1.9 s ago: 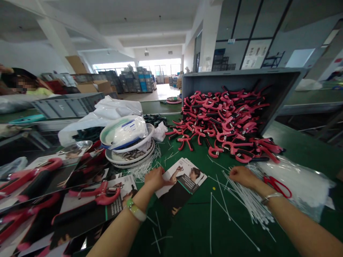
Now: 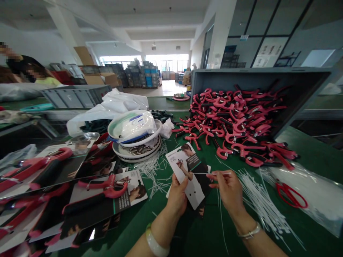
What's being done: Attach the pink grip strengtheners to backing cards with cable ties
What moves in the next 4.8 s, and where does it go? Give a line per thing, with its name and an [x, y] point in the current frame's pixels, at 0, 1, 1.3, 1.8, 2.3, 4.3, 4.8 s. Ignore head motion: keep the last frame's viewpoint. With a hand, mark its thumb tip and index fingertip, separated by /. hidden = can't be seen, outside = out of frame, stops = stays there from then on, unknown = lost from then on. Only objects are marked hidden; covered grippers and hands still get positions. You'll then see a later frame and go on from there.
printed backing card: [188, 169] [195, 172] [193, 172] [201, 182] [199, 181] [198, 181] [194, 184]
white cable tie: [208, 173] [202, 182] [198, 181] [192, 183] [188, 179] [195, 169] [193, 174]
left hand: [189, 176]/[181, 168] [201, 182]/[196, 179] [198, 180]/[195, 178] [193, 186]/[192, 188] [186, 184]/[185, 187] [192, 175]/[190, 172] [186, 180]/[181, 172]
right hand: [217, 169]/[219, 174] [201, 182]/[202, 190] [199, 178]/[201, 187] unknown

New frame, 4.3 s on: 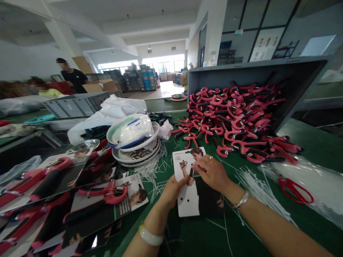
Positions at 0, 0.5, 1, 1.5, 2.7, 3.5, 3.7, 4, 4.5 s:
printed backing card: [196, 181] [194, 184] [193, 186] [196, 184] [197, 180] [204, 182] [207, 182] [209, 178] [203, 168]
white cable tie: [193, 170] [192, 174] [192, 171] [195, 164] [196, 162] [209, 166] [212, 167] [209, 161] [199, 154]
white cable tie: hidden hidden [239, 195] [219, 196] [201, 194] [199, 194] [200, 193] [197, 191] [200, 177]
left hand: [190, 176]/[189, 173] [185, 181]/[180, 173] [186, 175]/[177, 167] [189, 181]/[183, 173] [185, 184]/[187, 176] [197, 196]/[197, 180] [199, 196]/[200, 181] [199, 193]/[198, 191] [196, 171]/[199, 173]
right hand: [192, 166]/[191, 168] [233, 194]/[236, 198] [234, 187]/[235, 191] [214, 184]/[216, 184] [216, 192]/[210, 197] [210, 199]/[201, 197] [203, 211]/[200, 196] [209, 197]/[205, 188] [216, 181]/[212, 174]

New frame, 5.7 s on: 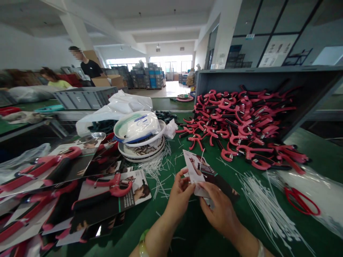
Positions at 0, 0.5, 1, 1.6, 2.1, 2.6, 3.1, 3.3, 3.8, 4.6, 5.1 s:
printed backing card: [204, 176] [201, 171] [210, 180] [199, 173] [197, 171] [199, 176] [196, 182] stops
white cable tie: [202, 158] [207, 159] [211, 161] [201, 157] [200, 157] [199, 159] [198, 160] [198, 160] [199, 168] [198, 170] [199, 170]
white cable tie: [193, 181] [192, 180] [191, 175] [186, 174] [179, 171] [189, 181] [193, 186] [194, 189] [199, 196] stops
pink grip strengthener: hidden hidden hidden [229, 154] [222, 147] [206, 157] [199, 181] [202, 183] [202, 182] [198, 179] [199, 179]
left hand: [198, 183]/[189, 171] [197, 188]/[192, 178] [194, 181]/[189, 174] [190, 185]/[184, 172] [189, 187]/[186, 174] [194, 191]/[192, 181] [191, 199]/[190, 178] [191, 195]/[189, 177] [199, 166]/[201, 165] [195, 169]/[199, 168] [196, 170]/[199, 169]
right hand: [204, 195]/[198, 185] [201, 181]/[197, 181] [240, 180]/[238, 179] [232, 155]/[225, 150] [220, 143]/[215, 145] [209, 154]/[207, 150] [205, 184]/[201, 172] [207, 182]/[202, 173] [206, 178]/[203, 179] [200, 171]/[200, 175] [199, 173]/[199, 175]

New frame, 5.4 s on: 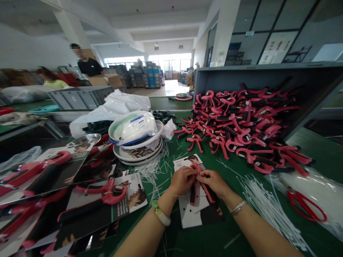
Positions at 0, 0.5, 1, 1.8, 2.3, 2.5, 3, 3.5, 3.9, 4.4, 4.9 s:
white cable tie: [197, 174] [197, 174] [194, 172] [194, 177] [190, 179] hidden hidden hidden hidden hidden hidden
white cable tie: [199, 209] [199, 209] [199, 209] [199, 209] [199, 209] [199, 209] [193, 197] stops
left hand: [193, 176]/[199, 173] [197, 174]/[199, 175] [195, 179]/[194, 173] [196, 180]/[193, 176] [167, 177]/[173, 182] [177, 190]/[180, 192] [188, 192]/[193, 193] stops
right hand: [196, 177]/[198, 180] [200, 177]/[196, 176] [196, 172]/[193, 173] [199, 186]/[197, 191] [204, 198]/[203, 200] [197, 195]/[196, 196] [196, 191]/[196, 183] stops

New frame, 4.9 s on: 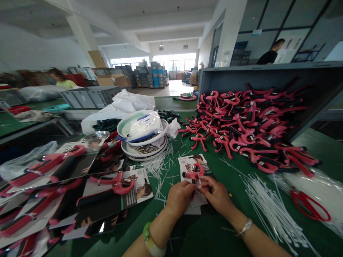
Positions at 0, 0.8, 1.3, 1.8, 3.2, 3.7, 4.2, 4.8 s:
printed backing card: [197, 181] [197, 181] [203, 182] [204, 183] [209, 187] stops
pink grip strengthener: [197, 178] [197, 178] [201, 181] [203, 181] [205, 182] stops
red-handled scissors: [305, 202] [305, 202] [305, 202] [305, 202] hidden [227, 199] stops
left hand: [192, 189]/[196, 190] [197, 191]/[199, 189] [194, 195]/[197, 185] [194, 189]/[191, 184] [202, 188]/[202, 188] [197, 183]/[197, 187] stops
right hand: [200, 187]/[198, 178] [203, 187]/[202, 193] [205, 191]/[202, 194] [200, 193]/[202, 201] unknown

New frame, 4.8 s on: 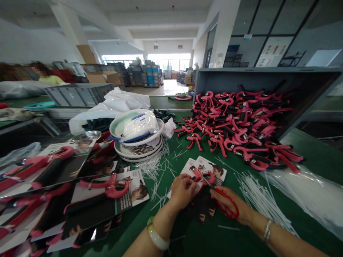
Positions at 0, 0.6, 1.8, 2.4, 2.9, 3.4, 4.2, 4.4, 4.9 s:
printed backing card: [205, 187] [203, 186] [202, 184] [158, 165] [124, 166] [78, 166] stops
printed backing card: [189, 166] [189, 166] [189, 166] [189, 166] [189, 166] [189, 166] [202, 191] [204, 193] [202, 184]
white cable tie: [198, 186] [188, 183] [188, 184] hidden hidden hidden hidden hidden hidden
pink grip strengthener: [203, 182] [198, 182] [198, 182] [153, 161] [122, 161] [81, 160] stops
red-handled scissors: [222, 198] [206, 192] [204, 192] [259, 201] [304, 183] [309, 189] stops
white cable tie: hidden hidden hidden hidden hidden hidden hidden [232, 210] [221, 186]
left hand: [194, 182]/[194, 187] [186, 183]/[185, 179] [186, 180]/[184, 181] [135, 168]/[132, 162] unknown
right hand: [211, 191]/[216, 199] [201, 205]/[208, 192] [199, 204]/[209, 195] [236, 192]/[239, 195] [291, 181]/[287, 180] [248, 173]/[251, 174] unknown

